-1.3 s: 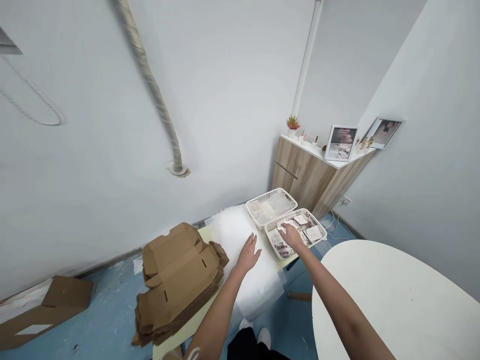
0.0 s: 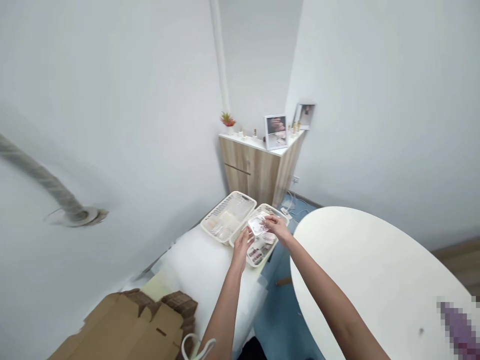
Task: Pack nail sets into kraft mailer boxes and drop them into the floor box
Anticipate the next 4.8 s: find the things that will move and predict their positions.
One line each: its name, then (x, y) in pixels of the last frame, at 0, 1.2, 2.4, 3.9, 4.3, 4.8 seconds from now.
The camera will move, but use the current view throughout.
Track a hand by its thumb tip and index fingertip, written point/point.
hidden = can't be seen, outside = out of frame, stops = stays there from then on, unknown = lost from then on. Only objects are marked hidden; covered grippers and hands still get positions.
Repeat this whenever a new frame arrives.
clear plastic hinged case: (257, 226) (442, 301) (395, 299) (366, 295) stops
press-on nail set card: hidden hidden hidden (252, 252) (272, 237) (338, 276)
left hand: (249, 231)/(252, 227) (392, 288)/(386, 280) (352, 276)/(353, 283) (258, 269)/(261, 262) (268, 251)/(264, 242) (340, 273)/(331, 272)
right hand: (263, 221)/(264, 220) (392, 296)/(384, 276) (393, 305)/(384, 306) (249, 248)/(246, 248) (275, 238)/(273, 234) (360, 272)/(355, 269)

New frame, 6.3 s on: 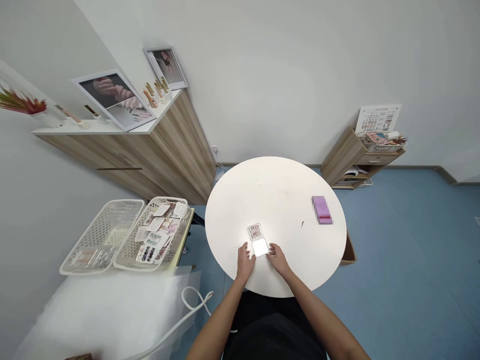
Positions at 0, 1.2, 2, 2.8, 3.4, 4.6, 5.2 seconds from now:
clear plastic hinged case: (257, 240) (252, 232) (253, 223) (263, 212) stops
press-on nail set card: (254, 231) hidden (254, 224) (263, 212) stops
white foam wrap sheet: (120, 315) (120, 315) (120, 315) (120, 315) (120, 315) (192, 271) (267, 236)
left hand: (252, 254)/(248, 241) (248, 246)/(252, 232) (249, 244)/(250, 229) (193, 319)/(185, 309) outside/(148, 359) (192, 298)/(197, 281) (261, 255)/(266, 248)
right hand: (268, 254)/(267, 244) (259, 240)/(256, 228) (260, 230)/(257, 220) (222, 254)/(214, 248) (157, 332)/(143, 332) (222, 265)/(215, 267) (290, 253)/(283, 249)

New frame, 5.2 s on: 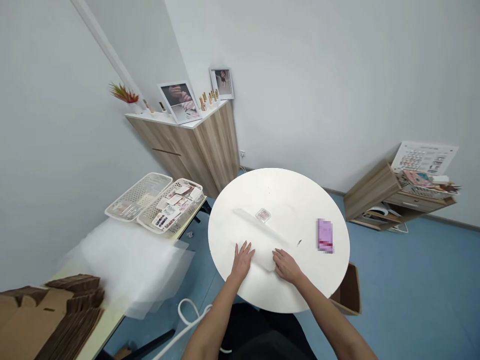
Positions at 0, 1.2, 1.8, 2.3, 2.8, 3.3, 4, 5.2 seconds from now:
clear plastic hinged case: (263, 215) (263, 215) (264, 211) (255, 231) (241, 246) (242, 246) (243, 243) hidden
press-on nail set card: (263, 215) (263, 215) (264, 211) (255, 231) (241, 246) hidden hidden hidden
white foam wrap sheet: (261, 243) (252, 247) (250, 246) (250, 246) (250, 246) (247, 254) (242, 247) (255, 251)
left hand: (248, 256)/(255, 252) (251, 261)/(243, 240) (251, 261)/(243, 240) (251, 267)/(246, 244) (237, 273)/(234, 253) (234, 266)/(238, 264) (242, 260)/(250, 249) (247, 254)/(252, 249)
right hand: (276, 266)/(271, 260) (267, 226)/(267, 213) (266, 220)/(265, 207) (264, 242)/(255, 224) (252, 252)/(240, 240) (250, 271)/(249, 259) (252, 238)/(254, 241) (260, 253)/(257, 252)

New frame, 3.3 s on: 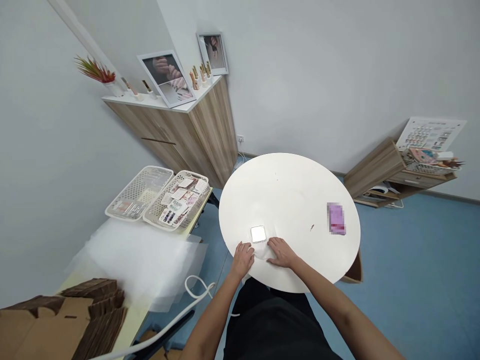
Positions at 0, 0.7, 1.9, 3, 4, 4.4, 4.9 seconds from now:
white foam wrap sheet: (259, 240) (253, 234) (267, 236) (265, 232) (271, 237) (264, 227) (270, 227)
left hand: (252, 254)/(255, 252) (260, 248)/(267, 236) (264, 241)/(268, 236) (260, 233)/(265, 224) (274, 241)/(273, 236) (256, 228)/(255, 232) (269, 238)/(274, 227)
right hand: (268, 257)/(266, 246) (266, 226)/(267, 228) (276, 240)/(273, 239) (271, 232)/(268, 225) (282, 238)/(279, 236) (278, 222)/(277, 219) (285, 223)/(290, 218)

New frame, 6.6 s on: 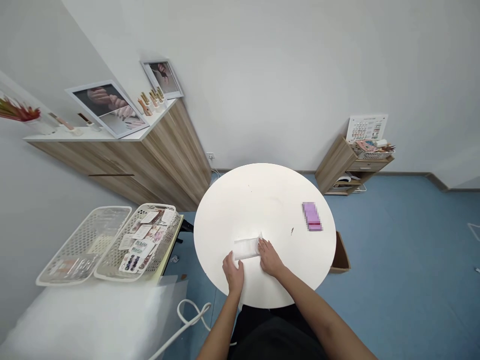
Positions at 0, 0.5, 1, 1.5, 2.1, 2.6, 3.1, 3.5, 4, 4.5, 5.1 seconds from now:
white foam wrap sheet: (247, 248) (250, 246) (256, 241) (256, 238) (256, 236) (256, 231) (252, 229) (255, 227) (260, 223) stops
left hand: (238, 261)/(234, 251) (242, 245)/(244, 246) (259, 250)/(260, 245) (255, 259)/(262, 245) (254, 254)/(261, 241) (252, 232)/(252, 223) (257, 247)/(257, 231) (253, 245)/(256, 232) (196, 326)/(193, 314) outside outside
right hand: (263, 260)/(257, 246) (264, 257)/(257, 246) (267, 258)/(257, 248) (270, 257)/(259, 245) (265, 250)/(259, 246) (258, 232)/(257, 231) (258, 225)/(255, 222) (263, 232)/(258, 226) (225, 252)/(217, 246) outside outside

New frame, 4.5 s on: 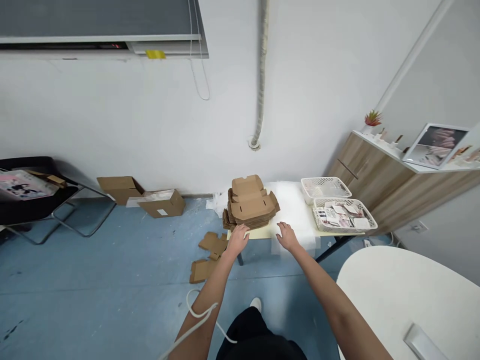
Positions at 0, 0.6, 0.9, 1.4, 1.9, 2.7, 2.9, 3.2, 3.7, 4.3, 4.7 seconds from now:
kraft mailer box blank: (251, 198) (252, 199) (250, 198) (249, 192) (306, 193) (387, 317) (380, 316) (386, 318) (387, 313) (383, 314) (378, 313)
left hand: (248, 233)/(251, 230) (248, 219)/(245, 217) (245, 210)/(245, 214) (243, 201)/(247, 203) (293, 212)/(302, 207) (354, 318)/(370, 332) (345, 315)/(359, 327) (353, 315)/(361, 322) (365, 330)/(378, 338) (362, 329)/(370, 342) (370, 339)/(398, 333)
right hand: (279, 234)/(276, 225) (254, 219)/(255, 214) (257, 213)/(256, 211) (259, 199)/(256, 201) (315, 212)/(309, 203) (388, 359)/(376, 334) outside/(368, 338) (383, 358)/(373, 349) (414, 353)/(409, 351) (426, 348)/(419, 343) (417, 349)/(408, 341)

